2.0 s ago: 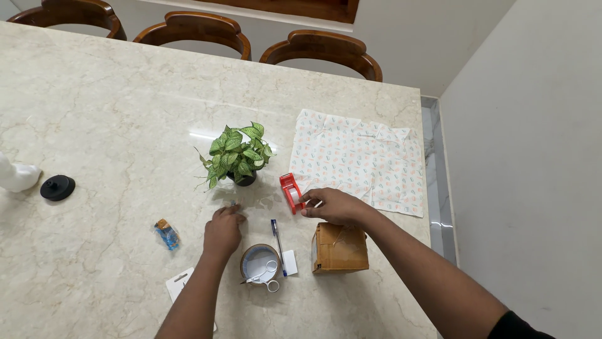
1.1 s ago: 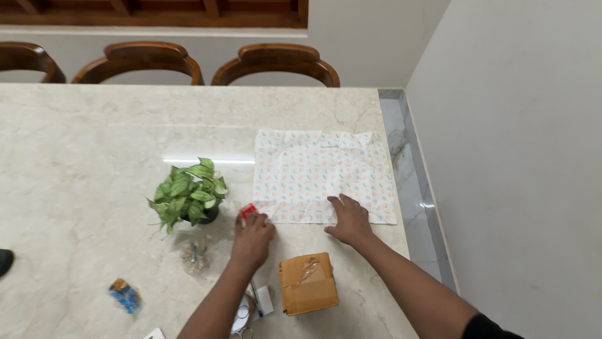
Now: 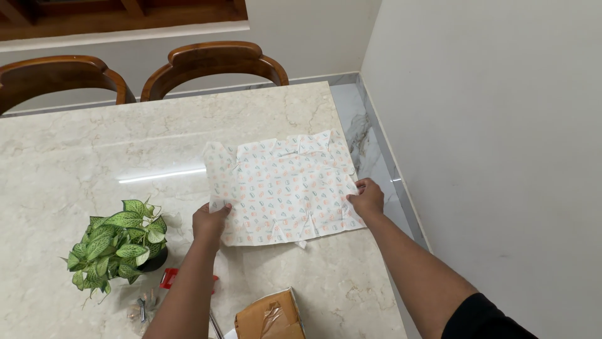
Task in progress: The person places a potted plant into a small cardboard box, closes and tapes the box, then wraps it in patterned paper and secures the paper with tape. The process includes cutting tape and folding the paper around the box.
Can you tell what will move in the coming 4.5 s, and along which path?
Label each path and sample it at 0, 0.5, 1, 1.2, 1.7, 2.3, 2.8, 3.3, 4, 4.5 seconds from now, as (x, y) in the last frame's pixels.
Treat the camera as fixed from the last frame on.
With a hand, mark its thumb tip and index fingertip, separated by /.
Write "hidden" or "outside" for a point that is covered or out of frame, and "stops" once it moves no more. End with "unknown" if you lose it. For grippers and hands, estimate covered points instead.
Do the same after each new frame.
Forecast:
patterned wrapping paper: (285, 191) (258, 143) (190, 111) (177, 133) (217, 237) (219, 245) (260, 182) (285, 208) (275, 237) (319, 241)
small cardboard box: (270, 319) (270, 319) (270, 319) (270, 319) (270, 319) (270, 319) (270, 319) (266, 334) outside (262, 320)
left hand: (230, 207)/(223, 206) (178, 171)/(177, 165) (33, 195)/(41, 174) outside outside outside (30, 282)/outside outside/(219, 309) outside/(204, 312) (250, 325)/(194, 266)
right hand: (347, 198)/(356, 187) (349, 146)/(351, 140) (354, 118)/(356, 109) (360, 130)/(353, 117) (370, 145)/(355, 138) (354, 186)/(358, 110) (368, 170)/(396, 109) (337, 245)/(375, 206) (352, 273)/(348, 227) (379, 257)/(364, 207)

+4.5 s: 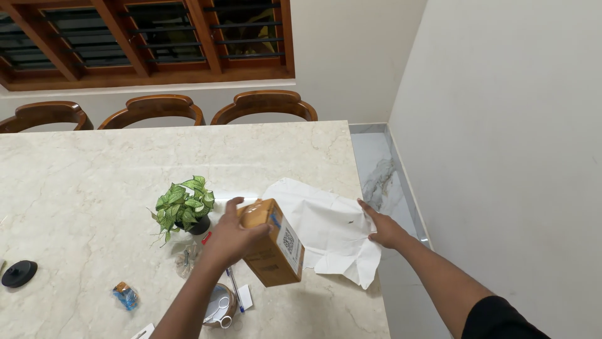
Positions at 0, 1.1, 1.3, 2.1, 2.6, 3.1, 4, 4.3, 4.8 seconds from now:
patterned wrapping paper: (325, 226) (318, 236) (317, 240) (321, 240) (321, 240) (321, 240) (321, 240) (313, 244) (321, 242)
small cardboard box: (274, 243) (273, 231) (279, 233) (302, 225) (304, 226) (305, 227) (317, 225) (305, 227) (299, 232)
left hand: (267, 231)/(238, 202) (265, 214)/(243, 191) (272, 216)/(251, 192) (286, 215)/(282, 218) (289, 224)/(288, 218) (285, 249)/(286, 235) (264, 240)/(242, 229) (255, 239)/(244, 233) (280, 235)/(270, 219)
right hand: (369, 239)/(359, 198) (342, 270)/(338, 269) (339, 288)/(335, 274) (288, 240)/(316, 201) (291, 233)/(314, 207) (287, 245)/(308, 204) (299, 240)/(323, 202) (288, 243)/(311, 205) (279, 265)/(305, 213)

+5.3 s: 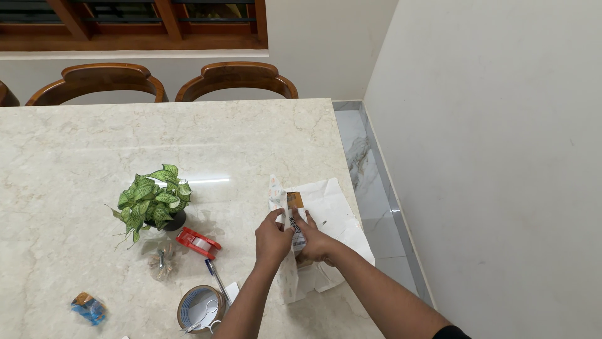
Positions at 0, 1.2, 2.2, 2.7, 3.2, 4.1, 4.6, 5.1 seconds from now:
left hand: (293, 230)/(281, 211) (287, 215)/(286, 213) (297, 242)/(279, 202) (316, 236)/(275, 196) (273, 232)/(256, 206) (277, 226)/(259, 199) (283, 202)/(272, 198) (283, 204)/(270, 203)
right hand: (299, 265)/(297, 206) (301, 270)/(321, 272) (289, 203)/(295, 193) (299, 215)/(305, 203) (289, 228)/(302, 214) (289, 230)/(305, 220) (305, 220)/(309, 222) (296, 225)/(309, 236)

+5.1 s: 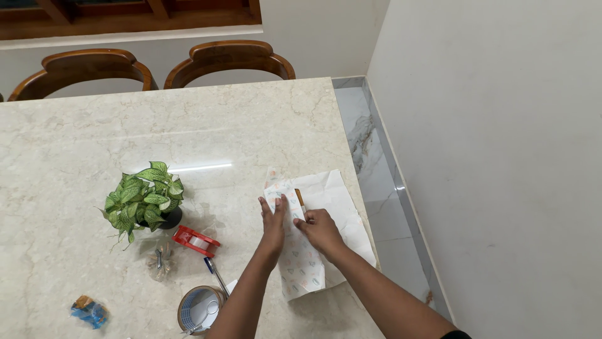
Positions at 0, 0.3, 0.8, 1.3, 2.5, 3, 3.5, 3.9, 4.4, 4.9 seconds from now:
patterned wrapping paper: (312, 235) (312, 238) (310, 239) (312, 237) (312, 236) (311, 237) (310, 237) (300, 237) (296, 240) (295, 238)
left hand: (278, 200)/(266, 198) (295, 233)/(284, 200) (301, 234)/(284, 196) (300, 232)/(282, 197) (303, 244)/(286, 197) (301, 246)/(286, 196) (301, 247)/(285, 197) (301, 247)/(285, 197) (302, 246)/(286, 198) (288, 244)/(281, 205)
right hand: (293, 221)/(307, 233) (297, 240)/(313, 245) (305, 241)/(316, 245) (304, 244)/(319, 245) (339, 220)/(350, 208) (338, 228)/(357, 219) (331, 220)/(336, 215) (305, 227)/(312, 204) (298, 231)/(304, 201) (288, 236)/(300, 204)

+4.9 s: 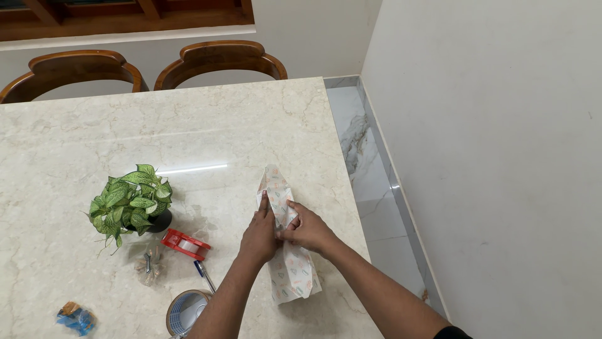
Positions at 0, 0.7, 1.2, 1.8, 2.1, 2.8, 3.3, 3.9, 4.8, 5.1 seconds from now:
left hand: (279, 243)/(272, 204) (285, 237)/(275, 194) (287, 248)/(272, 202) (286, 249)/(270, 203) (286, 248)/(270, 201) (287, 249)/(271, 202) (288, 252)/(272, 201) (290, 251)/(274, 200) (290, 247)/(273, 200) (290, 244)/(270, 198)
right hand: (279, 235)/(291, 203) (291, 229)/(288, 203) (291, 227)/(288, 203) (288, 233)/(288, 205) (274, 213)/(279, 184) (293, 184)/(279, 171) (295, 184)/(275, 185) (284, 171)/(289, 170) (263, 160)/(268, 154) (286, 221)/(287, 197)

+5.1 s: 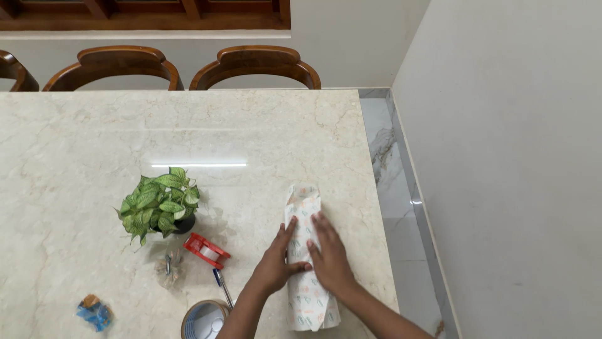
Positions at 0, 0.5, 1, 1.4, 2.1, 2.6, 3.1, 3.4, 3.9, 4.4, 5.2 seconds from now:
red tape dispenser: (207, 250) (207, 250) (207, 250) (207, 250) (207, 250) (212, 255) (216, 246) (226, 245) (236, 248) stops
left hand: (311, 269)/(294, 215) (304, 270)/(280, 238) (296, 282)/(285, 255) (290, 280)/(297, 259) (183, 313)/(187, 297) (181, 289)/(183, 278) (194, 252)/(190, 240) (209, 263)/(211, 242) (222, 266)/(216, 251) (224, 256)/(224, 250) (219, 251)/(217, 233)
right hand: (309, 243)/(312, 217) (308, 262)/(305, 233) (302, 265)/(303, 234) (300, 266)/(299, 235) (291, 277)/(293, 240) (223, 279)/(223, 253) (217, 262)/(220, 242) (227, 254)/(224, 237) (238, 255)/(229, 240) stops

